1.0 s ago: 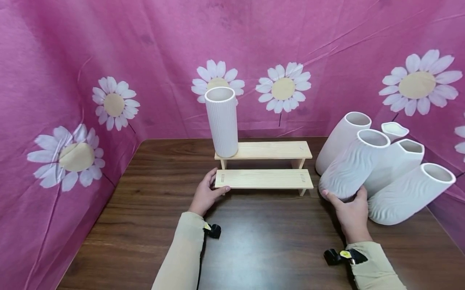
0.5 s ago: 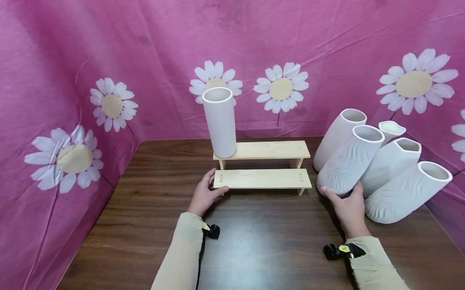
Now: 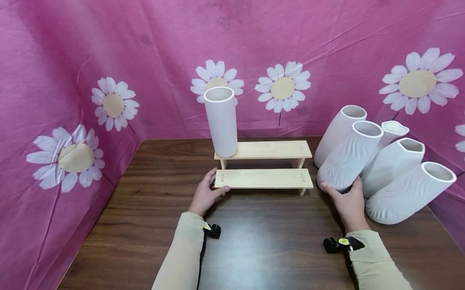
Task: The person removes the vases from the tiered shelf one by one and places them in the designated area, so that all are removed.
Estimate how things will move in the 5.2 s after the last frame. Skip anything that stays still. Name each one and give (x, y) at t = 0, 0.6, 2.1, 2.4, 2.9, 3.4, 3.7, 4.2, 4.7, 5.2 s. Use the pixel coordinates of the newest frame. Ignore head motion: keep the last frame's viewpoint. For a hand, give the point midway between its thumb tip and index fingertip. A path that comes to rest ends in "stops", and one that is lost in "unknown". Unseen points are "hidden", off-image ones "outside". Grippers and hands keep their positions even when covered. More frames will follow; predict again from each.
right hand: (344, 177) (347, 181) (309, 182) (298, 174) (285, 159) (270, 143) (256, 139) (235, 136) (224, 134) (225, 139)

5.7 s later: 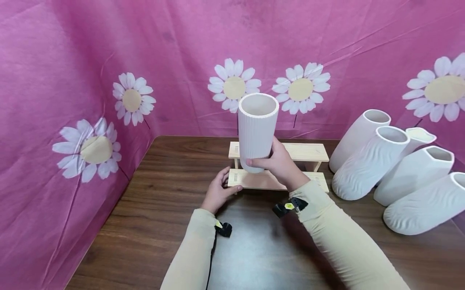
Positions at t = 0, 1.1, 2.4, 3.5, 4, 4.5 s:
white ribbed cylindrical vase: (256, 133) (310, 163) (368, 182) (375, 199) (383, 198) (383, 198)
right hand: (255, 147) (301, 177) (355, 192) (366, 207) (370, 205) (371, 204)

